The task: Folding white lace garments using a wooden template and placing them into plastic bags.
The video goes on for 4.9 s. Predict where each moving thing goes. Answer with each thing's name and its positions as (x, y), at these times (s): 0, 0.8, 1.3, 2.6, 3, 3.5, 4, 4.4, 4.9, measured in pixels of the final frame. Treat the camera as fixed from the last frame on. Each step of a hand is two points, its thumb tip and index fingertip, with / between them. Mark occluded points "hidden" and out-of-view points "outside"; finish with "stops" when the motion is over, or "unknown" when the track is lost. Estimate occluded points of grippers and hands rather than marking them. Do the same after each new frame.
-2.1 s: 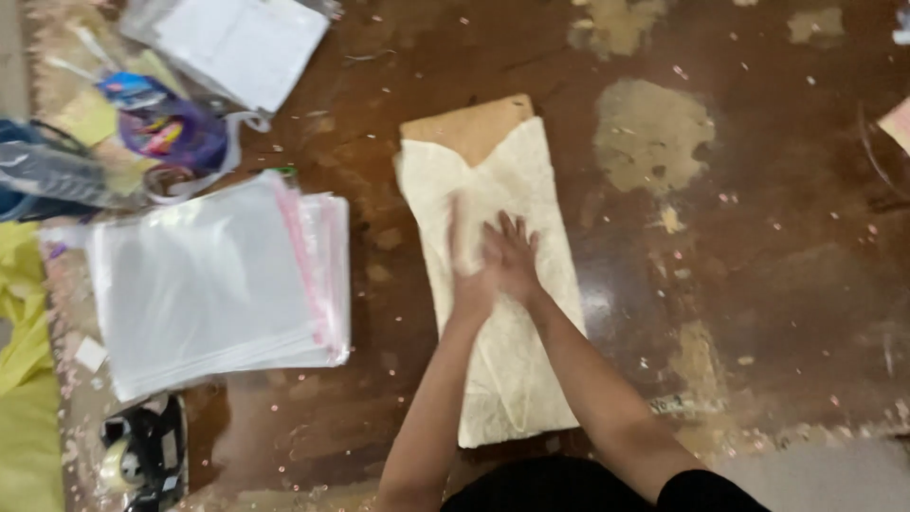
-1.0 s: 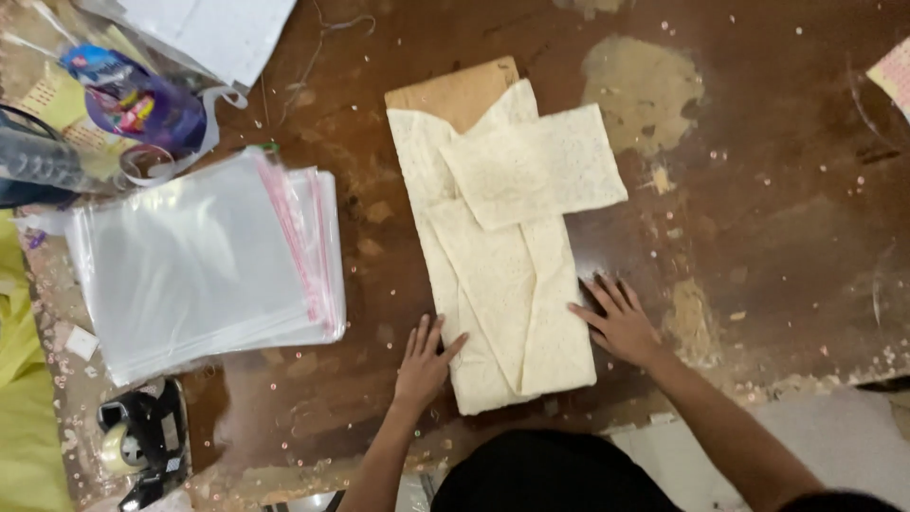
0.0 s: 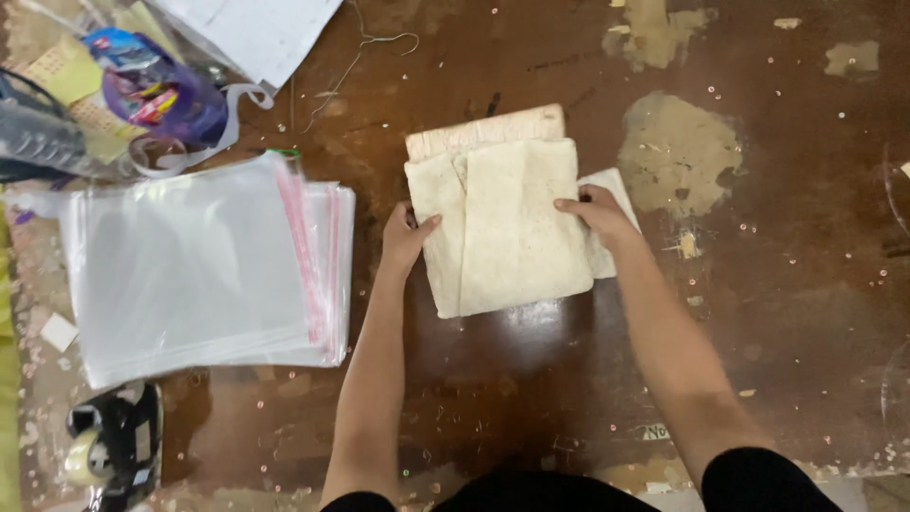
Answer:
cream lace garment: (503, 228) (516, 312) (515, 305) (513, 308) (514, 301) (510, 307) stops
wooden template board: (486, 132) (545, 431) (542, 422) (543, 429) (543, 419) (540, 424) (531, 427) (526, 422) (543, 406)
left hand: (442, 225)/(421, 217) (471, 378)/(447, 364) (459, 371)/(457, 354) (459, 374)/(458, 359) (457, 373)/(456, 356) (452, 371)/(451, 356) (463, 369)/(449, 357) (479, 374)/(485, 345) (546, 339)/(557, 311)
right hand: (555, 209)/(573, 202) (605, 334)/(609, 316) (608, 337)/(608, 324) (603, 356)/(606, 345) (603, 350)/(592, 351) (597, 357)/(594, 344) (570, 366)/(599, 344) (560, 340)/(556, 323) (528, 421)/(523, 421)

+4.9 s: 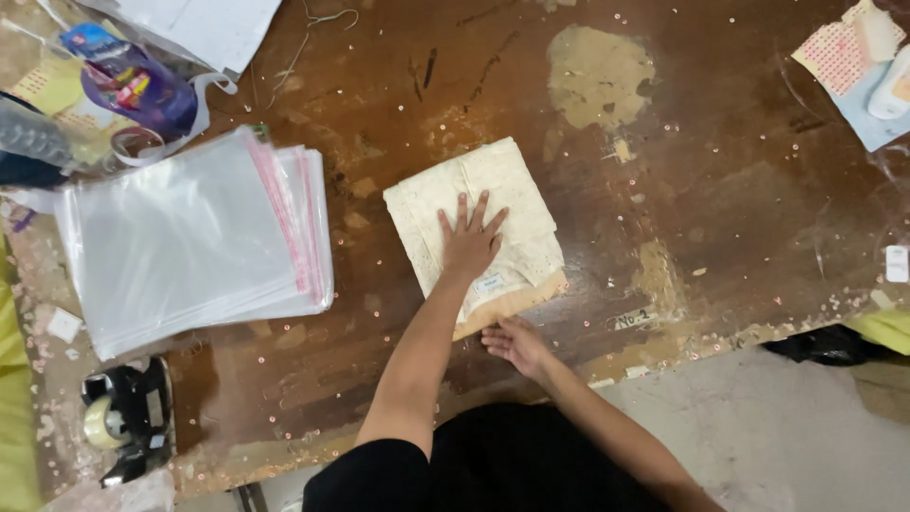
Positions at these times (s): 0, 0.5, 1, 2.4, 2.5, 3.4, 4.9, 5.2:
cream lace garment: (473, 228) (475, 229) (473, 255) (411, 231) (420, 235) (610, 275) (507, 248) (477, 231)
wooden template board: (512, 304) (676, 345) (687, 182) stops
clear plastic bag: hidden hidden hidden (179, 234) (179, 240) (420, 223) (496, 242) (480, 225)
left hand: (500, 234)/(506, 209) (501, 243)/(507, 215) (441, 298)/(401, 299) (271, 253)/(270, 256) (262, 243)/(262, 245) (511, 247)/(514, 227) (486, 297)/(472, 288) (563, 300)/(560, 271)
right hand: (501, 319)/(497, 323) (724, 412)/(716, 411) (513, 253)/(528, 238) (409, 243)/(430, 233) (418, 247)/(438, 236) (617, 309)/(633, 288) (505, 263)/(522, 248) (504, 242)/(524, 199)

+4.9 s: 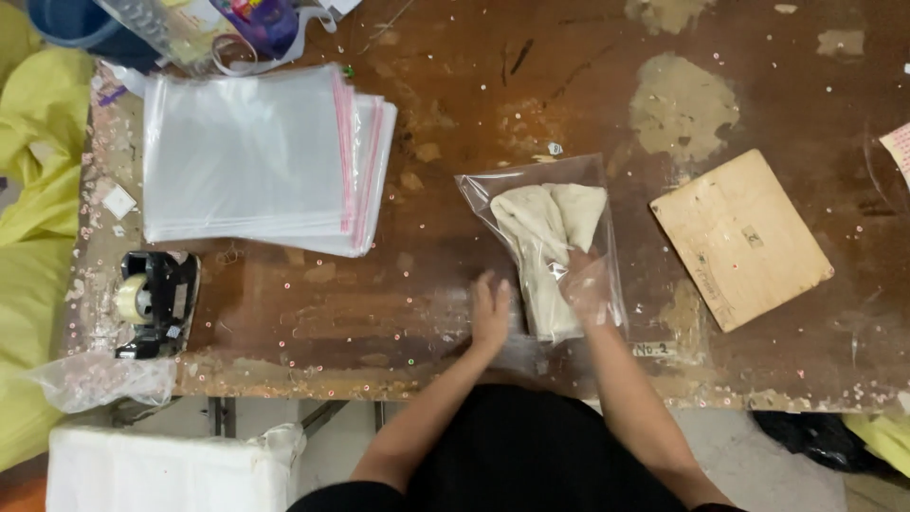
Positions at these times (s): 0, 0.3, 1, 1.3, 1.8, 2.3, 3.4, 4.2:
cream lace garment: (550, 249) (532, 222) (540, 219) (536, 226) (535, 192) (566, 197) (543, 132) (564, 189)
clear plastic bag: (543, 239) (536, 218) (536, 212) (531, 219) (532, 189) (566, 190) (545, 135) (562, 201)
left hand: (523, 287)/(509, 276) (601, 308)/(606, 279) (590, 297)/(594, 284) (537, 285)/(508, 271) (586, 233)/(553, 207) (547, 282)/(533, 240) (540, 226)/(557, 211) (487, 271)/(490, 256)
right hand: (545, 263)/(564, 254) (552, 241)/(582, 206) (505, 271)/(503, 240) (523, 287)/(527, 251) (562, 246)/(571, 236) (570, 292)/(565, 289) (513, 190)/(516, 166) (495, 280)/(494, 271)

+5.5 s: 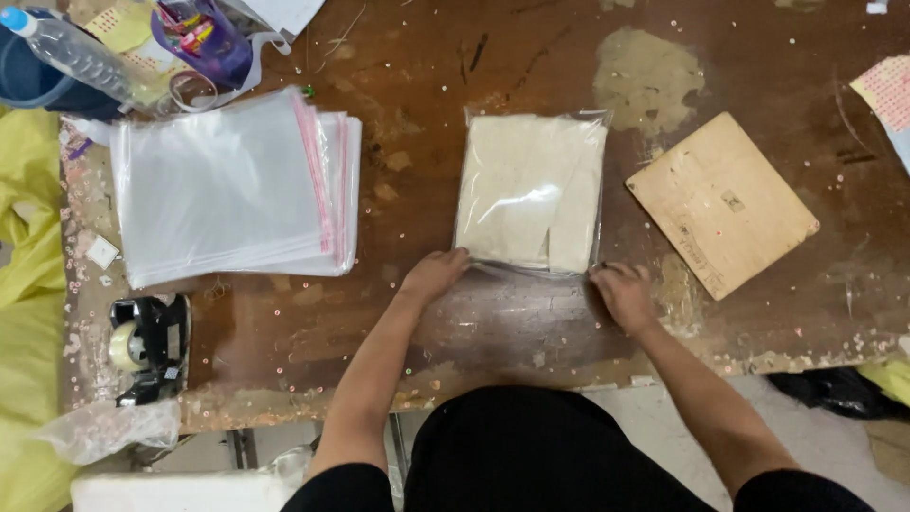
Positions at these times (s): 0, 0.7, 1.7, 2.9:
left hand: (453, 269)/(457, 264) (470, 227)/(467, 222) (578, 302)/(587, 278) outside
right hand: (592, 280)/(592, 281) (508, 267)/(491, 252) (620, 325)/(634, 309) outside

